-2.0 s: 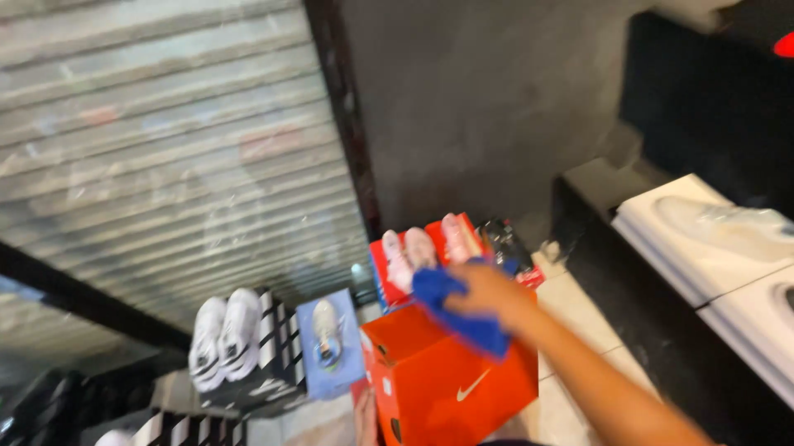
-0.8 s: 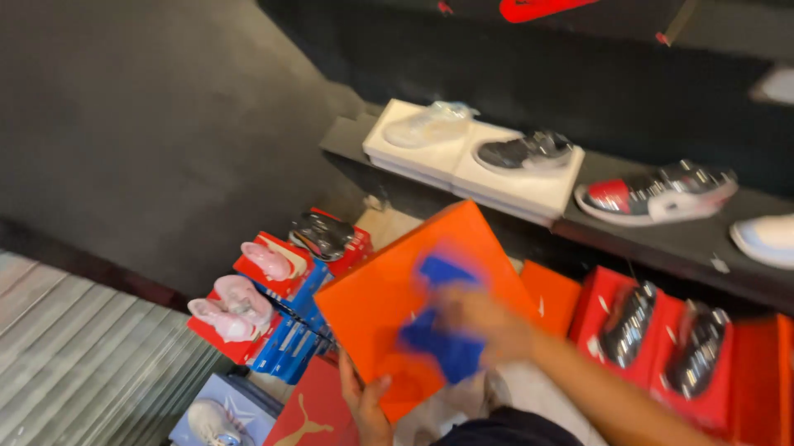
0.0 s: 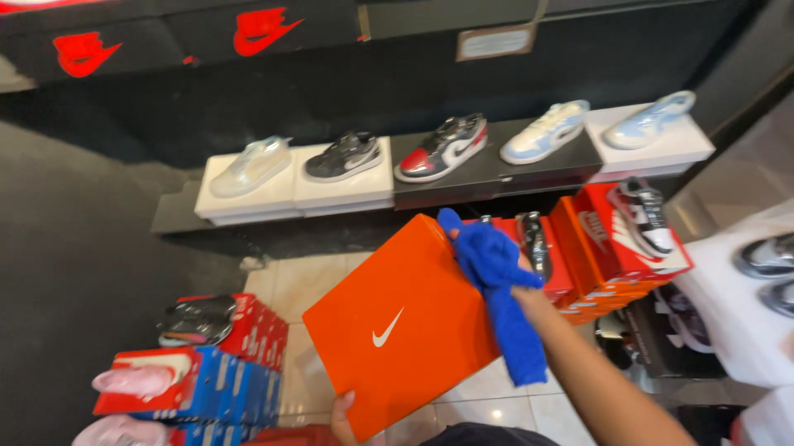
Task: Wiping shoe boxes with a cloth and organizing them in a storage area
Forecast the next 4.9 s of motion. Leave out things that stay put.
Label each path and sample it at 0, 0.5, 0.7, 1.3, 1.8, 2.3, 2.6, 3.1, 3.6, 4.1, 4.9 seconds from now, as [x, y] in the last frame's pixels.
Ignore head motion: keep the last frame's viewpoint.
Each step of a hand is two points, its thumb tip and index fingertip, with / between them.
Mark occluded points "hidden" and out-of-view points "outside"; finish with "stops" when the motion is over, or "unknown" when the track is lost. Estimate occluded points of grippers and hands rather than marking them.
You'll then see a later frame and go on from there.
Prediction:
blue cloth: [499, 282] [579, 401] [610, 418] [607, 405] [587, 422] [590, 430] [530, 354] [461, 362] [509, 443] [546, 431] [537, 384]
orange Nike shoe box: [399, 325] [550, 322] [565, 350] [562, 347] [524, 351] [496, 403] [406, 343] [373, 344] [409, 399] [465, 326] [495, 329]
left hand: [352, 394]/[352, 372] [477, 382]/[500, 360] [497, 410]/[537, 387] [512, 410]/[525, 391] outside/[486, 435] [444, 409]/[421, 383] [368, 360]/[389, 364] [339, 364]/[370, 371] [371, 431]/[384, 426] [448, 341]/[434, 339] [473, 325]/[466, 334]
right hand: [468, 224]/[502, 251] [551, 420]/[577, 375] outside/[578, 431] [597, 407]/[592, 379] [579, 409]/[577, 393] [554, 396]/[576, 414] [539, 338]/[555, 319] [449, 340]/[470, 310] [508, 424]/[500, 415] [547, 427]/[551, 416] [536, 366]/[537, 372]

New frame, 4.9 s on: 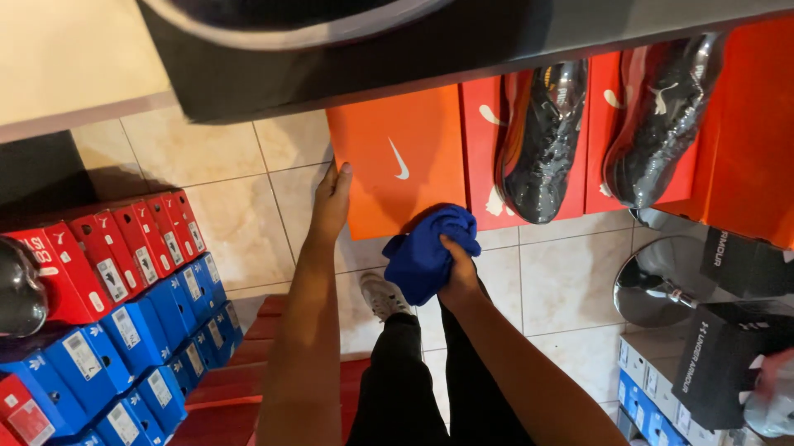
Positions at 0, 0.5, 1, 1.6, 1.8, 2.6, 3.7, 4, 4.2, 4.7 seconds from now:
blue cloth: [428, 250] [434, 263] [279, 371] outside outside outside outside outside outside outside
orange Nike shoe box: [399, 161] [473, 183] stops
left hand: [355, 159]/[345, 151] [325, 200]/[332, 187] [239, 381]/[255, 361] outside outside outside outside outside outside outside
right hand: [438, 233]/[437, 225] [444, 241]/[436, 232] [273, 372]/[295, 338] outside outside outside outside outside outside outside

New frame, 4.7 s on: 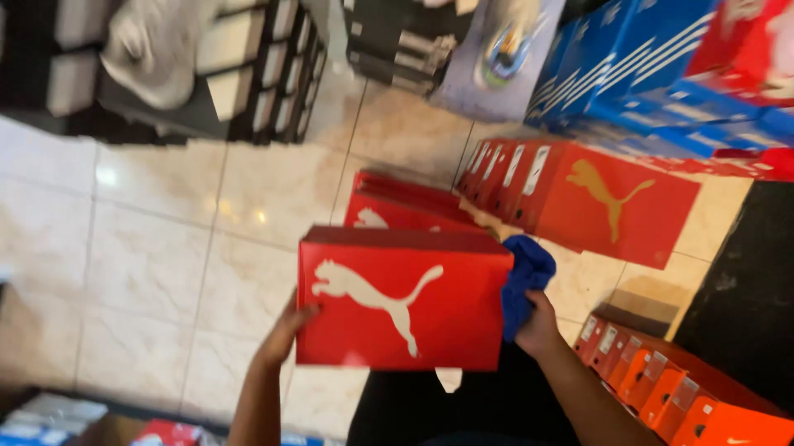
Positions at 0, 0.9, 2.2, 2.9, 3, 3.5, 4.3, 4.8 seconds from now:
blue cloth: [525, 280] outside [785, 117] outside [758, 123] outside [783, 118] outside
red Puma shoe box with white logo: [401, 301] [712, 198] [700, 199] [707, 197] [707, 203] [705, 211] [738, 184] [703, 176]
left hand: [331, 299]/[323, 270] [700, 179]/[617, 151] [599, 153]/[570, 153] [611, 152]/[578, 150] [611, 152]/[581, 149] [609, 152]/[580, 149] [656, 129]/[613, 123] [626, 123]/[589, 118]
right hand: [525, 287]/[516, 284] outside [775, 90]/[747, 97] outside/[774, 114] [753, 110]/[735, 132] outside/[761, 118] [729, 161]/[761, 124] [742, 171]/[790, 126]

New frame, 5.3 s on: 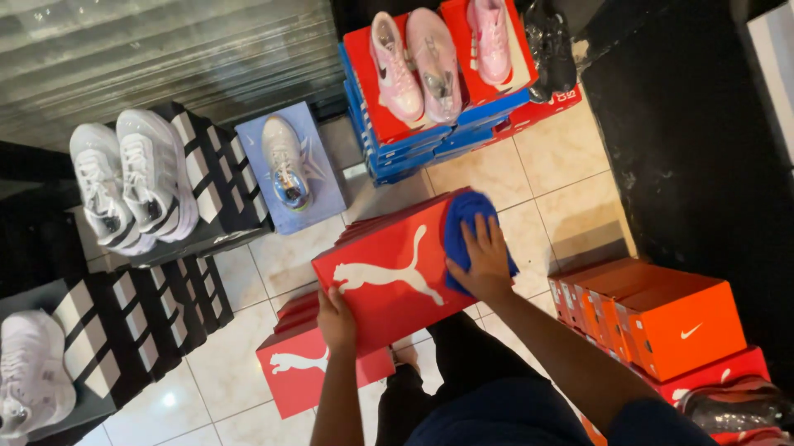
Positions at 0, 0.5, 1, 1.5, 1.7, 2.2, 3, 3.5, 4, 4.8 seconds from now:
blue cloth: [471, 232] [496, 265] [497, 283] [402, 341] [485, 297] [373, 377] [318, 368] [338, 317] [337, 340] [407, 141]
red Puma shoe box with white logo: [407, 273] [399, 268] [400, 272] [411, 270] [407, 274] [420, 269] [412, 308] [420, 295] [413, 308] [418, 245]
left hand: [331, 287]/[323, 280] [323, 289]/[325, 283] [331, 291]/[321, 289] [337, 288]/[327, 285] [332, 293]/[327, 290] [335, 289]/[327, 280] [328, 359]/[293, 355] [327, 308]/[327, 305] [324, 318]/[332, 325] [455, 153]/[427, 131]
right hand: [447, 262]/[462, 223] [487, 265]/[486, 247] [487, 274]/[488, 266] [428, 318]/[413, 307] [500, 284]/[487, 271] [381, 337]/[367, 339] [450, 299]/[481, 247] [454, 285]/[477, 235] [455, 292]/[476, 249] [484, 186]/[468, 154]

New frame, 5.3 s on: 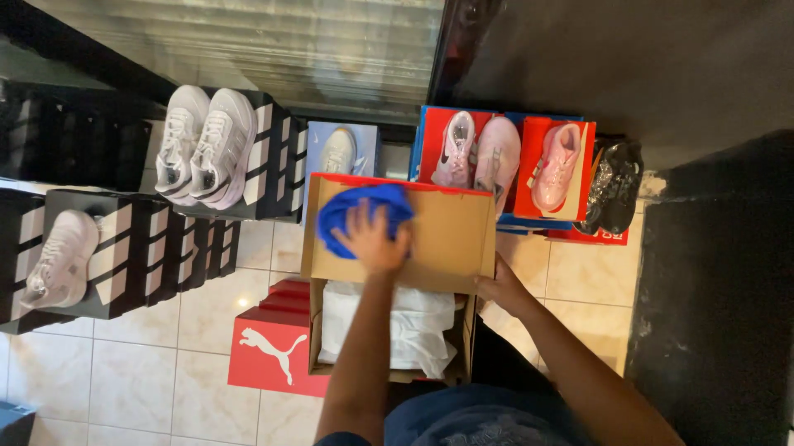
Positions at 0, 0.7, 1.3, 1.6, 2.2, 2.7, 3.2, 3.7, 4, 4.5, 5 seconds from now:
blue cloth: [362, 216] [436, 238] [442, 226] [341, 216] [362, 231] [306, 380] [298, 366] [341, 401] [468, 405] [478, 355] [478, 344]
red Puma shoe box with white logo: [395, 291] [391, 292] [387, 291] [393, 281] [390, 278] [396, 297] [395, 301] [407, 321] [508, 351] [495, 321] [499, 318]
left hand: [408, 229]/[390, 213] [458, 262]/[454, 246] [466, 249]/[466, 228] [381, 228]/[366, 207] [392, 243]/[391, 231] [309, 369]/[320, 359] [311, 327]/[301, 308] [359, 356]/[362, 347] [486, 367]/[481, 353] [489, 330]/[481, 324] [482, 324]/[481, 317]
right hand: [474, 281]/[474, 251] [467, 277]/[467, 248] [461, 278]/[457, 251] [470, 272]/[471, 240] [466, 270]/[470, 244] [467, 292]/[472, 276] [440, 312]/[447, 300] [508, 344]/[498, 325] [617, 370]/[612, 357] [565, 321]/[566, 315] [547, 321]/[557, 316]

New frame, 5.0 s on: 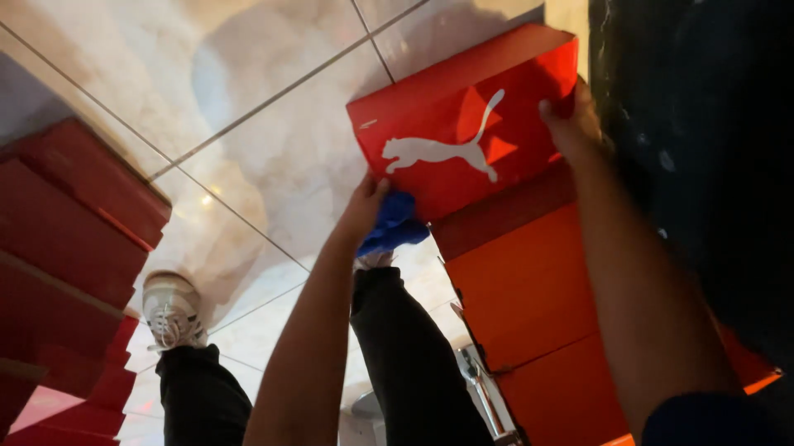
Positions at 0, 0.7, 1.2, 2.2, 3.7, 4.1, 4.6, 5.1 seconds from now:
blue cloth: [395, 224] [405, 216] [407, 208] outside outside outside outside outside
red Puma shoe box with white logo: [465, 130] [478, 127] [507, 115] [612, 243] stops
left hand: [386, 180]/[387, 162] [400, 188]/[408, 168] [401, 186]/[409, 169] outside outside outside outside outside
right hand: [546, 102]/[570, 77] [547, 99]/[599, 75] [566, 113]/[612, 88] outside outside outside unknown

